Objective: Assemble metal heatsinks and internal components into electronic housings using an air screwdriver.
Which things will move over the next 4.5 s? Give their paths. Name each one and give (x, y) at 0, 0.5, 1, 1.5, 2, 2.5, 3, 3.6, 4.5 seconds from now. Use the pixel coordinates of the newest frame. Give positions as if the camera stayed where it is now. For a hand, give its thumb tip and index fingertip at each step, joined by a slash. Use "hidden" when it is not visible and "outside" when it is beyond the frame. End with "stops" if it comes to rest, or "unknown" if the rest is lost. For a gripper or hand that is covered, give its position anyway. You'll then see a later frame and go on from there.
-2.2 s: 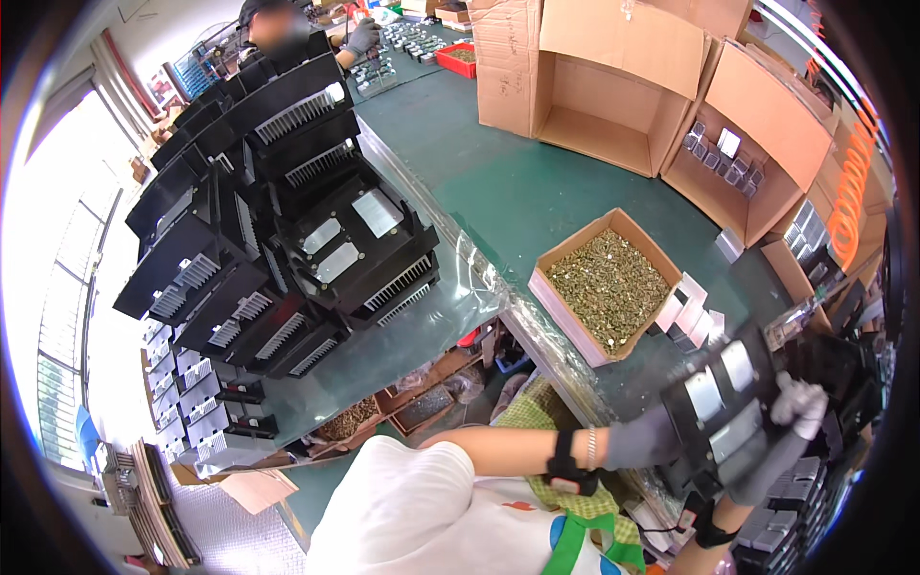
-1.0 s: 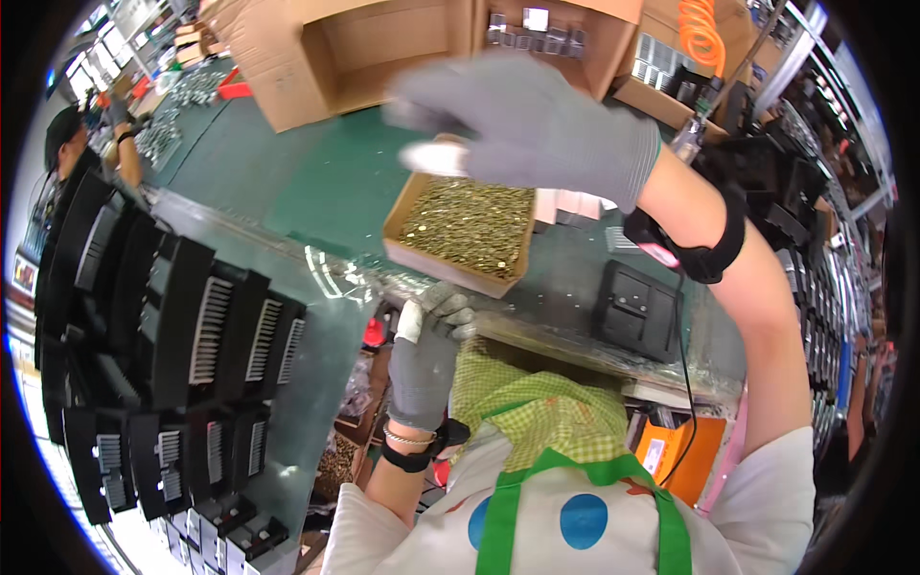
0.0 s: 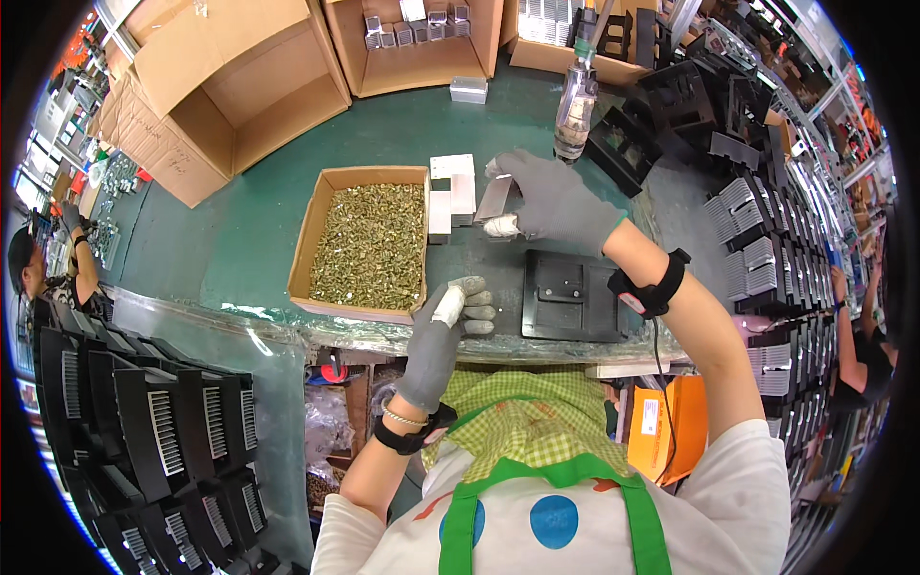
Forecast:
small aluminium heatsink: (494, 198) (537, 257) (572, 312) (550, 311) stops
small aluminium heatsink: (469, 89) (469, 89) (469, 89) (469, 89) (469, 89) (469, 89) (469, 89) (464, 102) (475, 134)
left hand: (456, 289)/(477, 285) (483, 310)/(494, 280) (523, 314)/(509, 270) (537, 311)/(524, 265) (514, 318)/(509, 280) (477, 323)/(471, 293) (393, 248)/(377, 225) (401, 244)/(391, 221) (402, 242)/(393, 221)
right hand: (503, 224)/(502, 178) (512, 345)/(476, 315) (575, 335)/(562, 292) (547, 326)/(536, 288) (516, 200)/(515, 163) (486, 176)/(466, 150) (469, 124)/(468, 100) (487, 112)/(488, 92) (497, 148)/(496, 131)

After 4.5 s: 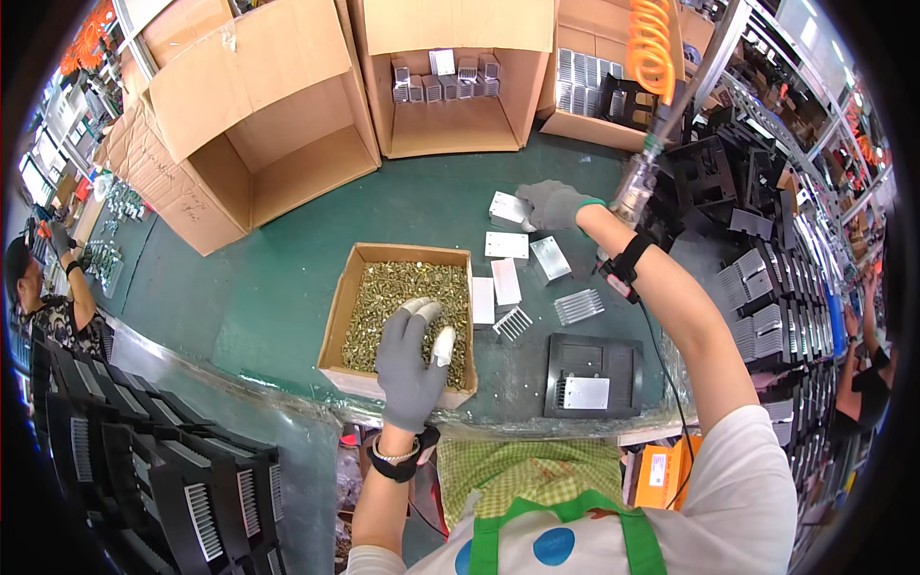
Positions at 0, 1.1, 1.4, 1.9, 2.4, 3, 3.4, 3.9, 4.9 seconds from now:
black housing with cut-outs: (661, 223) (661, 223) (661, 223) (654, 222) (641, 255) stops
black housing with cut-outs: (630, 103) (630, 103) (630, 103) (630, 103) (630, 103) (664, 112) (690, 119) (685, 175) (685, 175)
left hand: (447, 331)/(437, 309) (591, 376)/(589, 340) (583, 378)/(580, 340) (615, 387)/(615, 346) (619, 389)/(616, 348) (614, 402)/(610, 358) (618, 400)/(615, 355) (620, 396)/(615, 354) (621, 412)/(613, 372)
right hand: (531, 225)/(527, 205) (610, 363)/(596, 340) (586, 353)/(576, 338) (629, 248)/(634, 213) (638, 158)/(639, 150) (643, 85)/(646, 83) (700, 106)/(697, 97) (667, 114)/(665, 102) (606, 78)/(611, 72)

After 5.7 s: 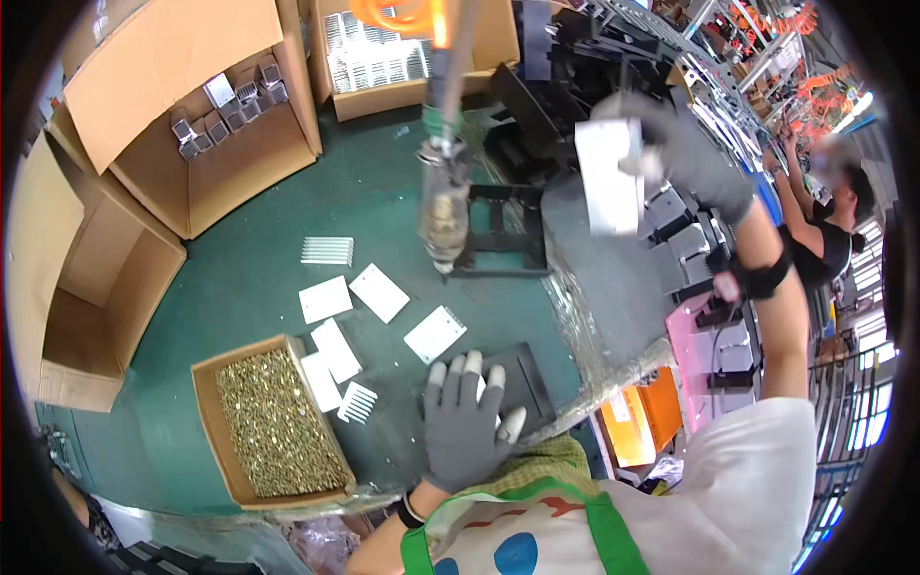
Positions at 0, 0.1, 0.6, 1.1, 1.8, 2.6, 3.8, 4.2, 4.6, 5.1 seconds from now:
long aluminium heatsink: hidden hidden hidden (537, 384) (511, 413) stops
bunch of long aluminium heatsinks: (609, 175) (604, 276) (602, 258) (623, 272) stops
black housing with cut-outs: (499, 230) (499, 230) (499, 230) (499, 230) (498, 230) (493, 411) (495, 419) (480, 429) stops
left hand: (517, 412)/(498, 371) (517, 407)/(495, 367) (512, 402)/(490, 362) (485, 404)/(472, 365) (479, 408)/(467, 372) (456, 432)/(406, 386) (421, 452)/(386, 413) (304, 456)/(271, 427) (266, 431)/(260, 413) (216, 448)/(225, 432)
right hand: (611, 162)/(590, 115) (614, 268)/(594, 229) (600, 275)/(616, 236) (541, 382)/(543, 334) (506, 273)/(509, 253) (515, 358)/(515, 349) (541, 355)/(545, 313) (530, 375)/(524, 358) (460, 241)/(478, 187) (421, 257)/(415, 209)

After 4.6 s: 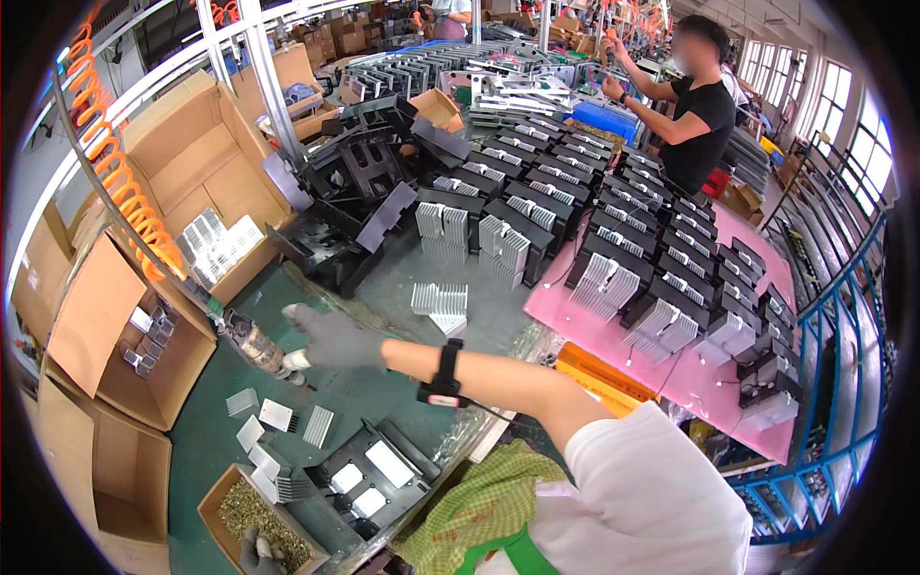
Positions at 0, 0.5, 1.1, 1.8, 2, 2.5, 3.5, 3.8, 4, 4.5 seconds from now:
air screwdriver: (256, 345) (261, 356) (369, 363) (418, 469) (412, 478) (414, 486) (403, 490) (398, 502) (391, 498) (379, 495)
handful of brass screws: hidden hidden outside (433, 525) (430, 526) (423, 525) (415, 531) (418, 528) (422, 526) (437, 524)
left hand: (264, 539)/(259, 531) (232, 557)/(234, 546) (293, 574)/(297, 560) (407, 511)/(440, 513) (405, 511)/(438, 513) (399, 509)/(435, 514) (387, 513)/(428, 519) (392, 510)/(428, 513) (393, 514)/(430, 503) (415, 511)/(438, 495)
right hand: (290, 359)/(291, 316) (272, 381)/(262, 352) (387, 401)/(358, 380) (492, 524)/(411, 510) (492, 531)/(414, 516) (483, 535)/(407, 522) (470, 539)/(399, 521) (447, 537)/(382, 510) (413, 517)/(366, 469) (387, 515)/(352, 473)

